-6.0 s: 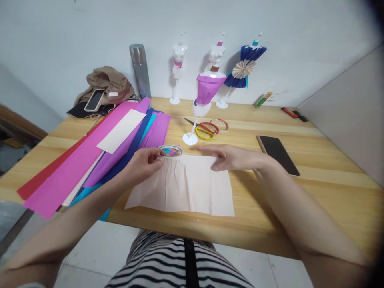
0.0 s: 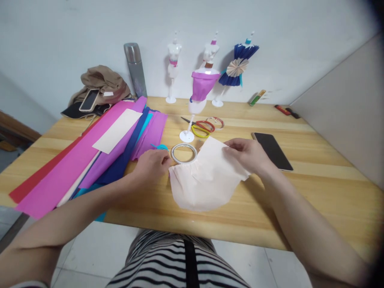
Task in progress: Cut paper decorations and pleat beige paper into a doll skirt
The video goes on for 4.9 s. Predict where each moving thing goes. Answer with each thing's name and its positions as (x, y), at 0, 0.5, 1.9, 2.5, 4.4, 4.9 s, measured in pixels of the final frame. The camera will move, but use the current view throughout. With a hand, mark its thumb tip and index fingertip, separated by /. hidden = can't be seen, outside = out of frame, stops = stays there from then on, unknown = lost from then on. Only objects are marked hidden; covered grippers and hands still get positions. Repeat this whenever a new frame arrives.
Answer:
beige pleated paper sheet: (206, 176) (206, 185) (191, 189) (198, 192) (211, 172) (191, 179)
white tape roll: (184, 153) (182, 153) (181, 156) (184, 154) (188, 146) (177, 150)
left hand: (169, 160)/(164, 169) (174, 170)/(170, 171) (170, 160)/(170, 163) (185, 170)/(181, 171) (184, 161)/(184, 162) (176, 161)/(178, 165)
right hand: (225, 148)/(225, 150) (183, 163)/(181, 168) (189, 164)/(182, 168) (188, 165)/(188, 169) (227, 115)/(204, 130) (212, 131)/(217, 136)

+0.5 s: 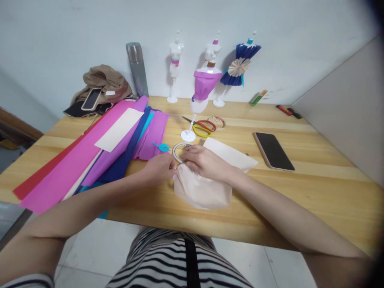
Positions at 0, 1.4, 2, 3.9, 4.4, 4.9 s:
beige pleated paper sheet: (207, 184) (192, 187) (199, 190) (212, 170) (193, 177) (188, 168)
white tape roll: (183, 152) (183, 154) (185, 153) (190, 145) (179, 149) (174, 138)
left hand: (175, 169)/(172, 170) (171, 159)/(171, 161) (187, 169)/(182, 170) (186, 160)/(185, 160) (178, 160)/(179, 164) (174, 150)/(176, 152)
right hand: (184, 162)/(182, 166) (191, 163)/(183, 167) (189, 164)/(189, 167) (229, 114)/(205, 129) (214, 130)/(218, 135) (203, 127)/(204, 129)

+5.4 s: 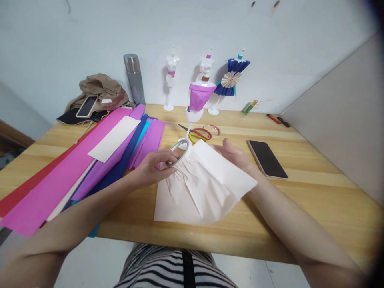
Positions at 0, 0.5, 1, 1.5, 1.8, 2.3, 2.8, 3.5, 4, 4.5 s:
beige pleated paper sheet: (201, 184) (214, 204) (229, 222) (231, 199) (213, 191) (200, 181) (199, 172) (195, 171) (193, 172) (191, 171)
white tape roll: (181, 150) (185, 152) (190, 154) (196, 157) (190, 153) (189, 148) (197, 138) (192, 136) stops
left hand: (175, 167)/(175, 166) (188, 189)/(187, 179) (205, 180)/(197, 189) (196, 170)/(186, 172) (193, 165)/(182, 166) (191, 160)/(181, 160) (195, 150)/(184, 148) (192, 146)/(184, 150) stops
right hand: (217, 138)/(197, 152) (217, 158)/(219, 159) (216, 163)/(219, 165) (227, 159)/(222, 156) (206, 163)/(207, 158) (211, 158)/(216, 157) (208, 148)/(221, 153) (199, 147)/(208, 152) (196, 148)/(205, 152) (199, 149)/(205, 156)

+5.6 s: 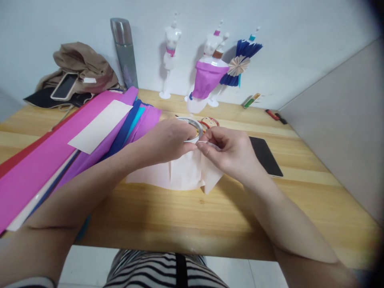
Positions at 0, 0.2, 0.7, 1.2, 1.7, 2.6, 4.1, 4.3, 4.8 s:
beige pleated paper sheet: (185, 170) (185, 170) (187, 165) (193, 158) (208, 154) (232, 157) (212, 130) (208, 131) (204, 133)
white tape roll: (190, 130) (190, 130) (188, 126) (179, 115) (188, 118) (193, 112) (176, 81) (176, 78) (175, 87)
left hand: (189, 143)/(181, 147) (191, 144)/(181, 147) (188, 139)/(179, 143) (175, 129)/(163, 131) (186, 130)/(180, 138) (210, 141)/(202, 130) (187, 121)/(174, 112) (185, 119)/(174, 111) (179, 118)/(177, 119)
right hand: (199, 144)/(204, 150) (199, 144)/(205, 149) (207, 149)/(208, 148) (243, 143)/(245, 133) (243, 114)/(228, 72) (273, 172)/(269, 161) (252, 103)/(260, 96) (262, 105)/(273, 106) (285, 96)/(258, 86)

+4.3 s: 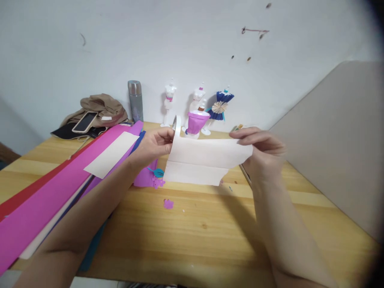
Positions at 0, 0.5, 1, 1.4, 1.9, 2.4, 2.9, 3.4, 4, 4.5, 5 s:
beige pleated paper sheet: (201, 160) (199, 161) (197, 167) (194, 177) (193, 179) (190, 177) (195, 167) (192, 166) (156, 170) (152, 167) (154, 164)
white tape roll: (177, 127) (176, 130) (181, 133) (189, 139) (190, 143) (185, 140) (177, 130) (176, 129) (146, 127) (138, 126) (138, 124)
red and yellow scissors: (197, 148) (197, 148) (197, 148) (197, 148) (197, 148) (197, 148) (197, 148) (192, 150) (189, 151) (202, 149) (249, 132)
left hand: (184, 153)/(176, 146) (180, 150)/(178, 151) (182, 151)/(180, 154) (188, 157)/(187, 164) (188, 162)/(186, 165) (183, 159)/(183, 158) (177, 152)/(173, 150) (177, 150)/(175, 148) (144, 146)/(142, 139) (131, 144)/(130, 141) (135, 135)/(133, 132)
right hand: (235, 142)/(241, 143) (243, 139)/(228, 132) (217, 151)/(214, 149) (198, 163)/(196, 163) (198, 163)/(199, 166) (205, 168)/(199, 158) (220, 155)/(210, 151) (221, 149)/(217, 152) (197, 158)/(190, 152) (200, 153)/(203, 146) (240, 139)/(234, 127)

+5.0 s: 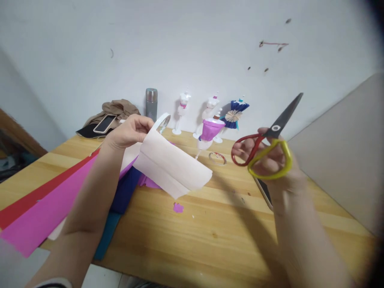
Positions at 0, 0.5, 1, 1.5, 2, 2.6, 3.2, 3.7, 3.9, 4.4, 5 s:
beige pleated paper sheet: (171, 166) (166, 156) (167, 163) (166, 162) (160, 154) (168, 160) (166, 164) (163, 156) (161, 147) (169, 148) (171, 152)
white tape roll: (160, 127) (150, 118) (155, 122) (151, 117) (150, 118) (155, 122) (153, 120) (148, 111) (144, 109) (153, 113) (159, 115)
red and yellow scissors: (268, 142) (234, 176) (236, 177) (241, 177) (246, 177) (238, 175) (233, 179) (243, 180) (240, 157) (237, 157) (233, 158)
left hand: (158, 137)/(153, 135) (148, 133)/(145, 129) (151, 139)/(147, 136) (147, 136)/(145, 130) (141, 129)/(139, 131) (148, 137)/(146, 137) (144, 139)/(147, 135) (143, 127)/(144, 121) (139, 124)/(141, 115) (147, 128)/(149, 119) (155, 131)/(154, 124)
right hand: (259, 148)/(252, 136) (258, 171)/(220, 182) (257, 175)/(221, 187) unknown

